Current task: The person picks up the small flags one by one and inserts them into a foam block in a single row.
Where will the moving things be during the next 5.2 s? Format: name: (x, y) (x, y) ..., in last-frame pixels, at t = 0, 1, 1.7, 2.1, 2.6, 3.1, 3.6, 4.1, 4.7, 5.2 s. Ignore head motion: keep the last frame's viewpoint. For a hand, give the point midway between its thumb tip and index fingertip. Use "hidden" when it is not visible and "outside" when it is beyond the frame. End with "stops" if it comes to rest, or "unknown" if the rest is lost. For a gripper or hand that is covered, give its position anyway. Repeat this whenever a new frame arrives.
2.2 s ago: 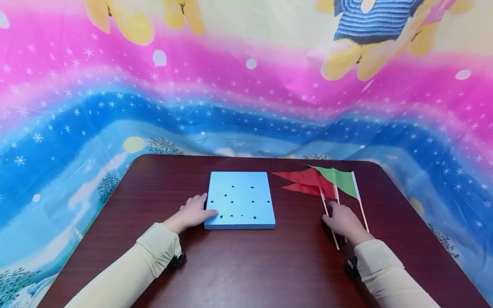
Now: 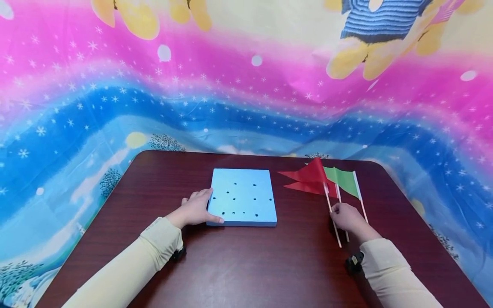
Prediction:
red pennant flag on a stick: (315, 175) (325, 150) (313, 142) (299, 139) (285, 137) (272, 134) (260, 132) (245, 140) (240, 138) (233, 141)
right hand: (335, 215) (318, 195) (299, 185) (286, 183) (273, 179) (258, 176) (246, 173) (233, 172) (226, 171) (220, 174)

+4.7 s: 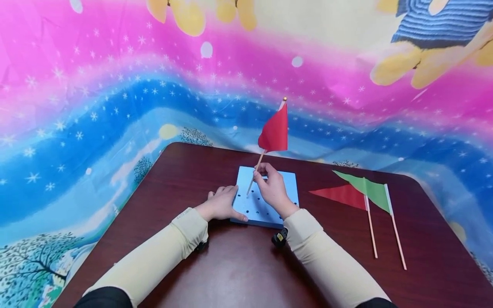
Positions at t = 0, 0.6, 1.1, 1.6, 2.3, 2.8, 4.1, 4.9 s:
red pennant flag on a stick: (273, 139) (265, 141) (261, 141) (255, 147) (250, 147) (262, 148) (275, 144) (275, 144)
right hand: (256, 171) (249, 173) (246, 174) (244, 177) (242, 179) (244, 179) (273, 185) (304, 191)

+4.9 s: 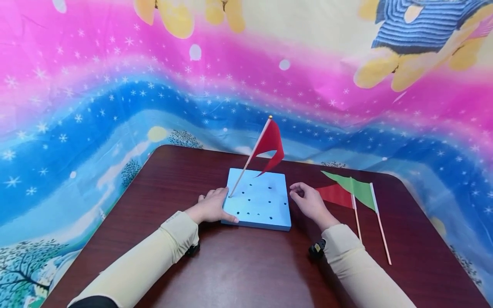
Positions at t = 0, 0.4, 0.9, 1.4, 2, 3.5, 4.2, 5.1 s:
red pennant flag on a stick: (343, 198) (343, 198) (343, 198) (343, 198) (342, 194) (336, 195) (335, 194) (324, 173)
right hand: (293, 191) (304, 193) (317, 197) (337, 204) (354, 210) (362, 224) (363, 222) (333, 199)

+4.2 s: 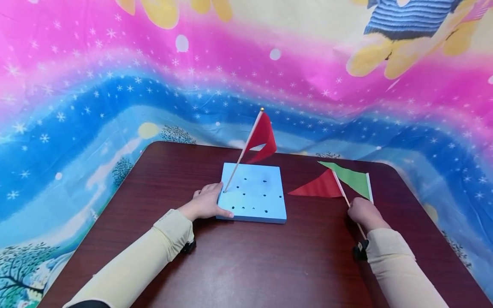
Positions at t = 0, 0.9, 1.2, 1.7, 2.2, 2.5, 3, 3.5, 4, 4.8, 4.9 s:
red pennant flag on a stick: (329, 187) (316, 166) (313, 152) (312, 144) (290, 139) (284, 138) (274, 139) (270, 141) (264, 145) stops
right hand: (357, 213) (327, 192) (316, 184) (297, 175) (277, 175) (270, 173) (260, 173) (257, 173) (253, 177) stops

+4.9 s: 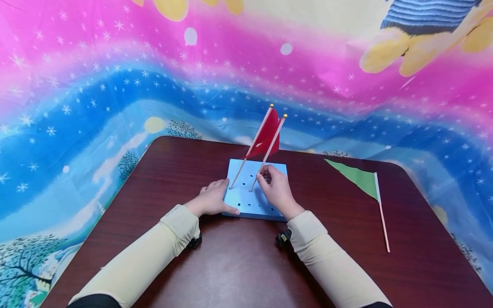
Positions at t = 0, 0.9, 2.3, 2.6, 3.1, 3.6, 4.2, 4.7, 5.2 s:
right hand: (259, 175) (269, 181) (301, 184) (308, 186) (319, 187) (334, 189) (353, 198) (374, 201) (384, 208)

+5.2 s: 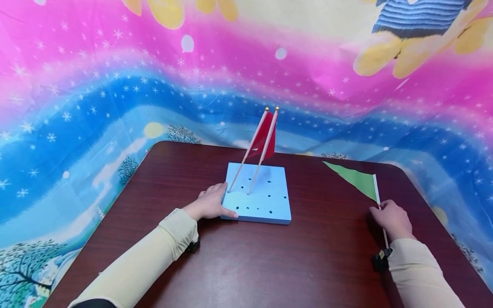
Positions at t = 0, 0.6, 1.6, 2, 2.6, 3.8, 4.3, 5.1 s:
green pennant flag on a stick: (367, 186) (369, 187) (371, 182) (371, 180) (370, 172) (337, 148) (327, 140) (313, 135)

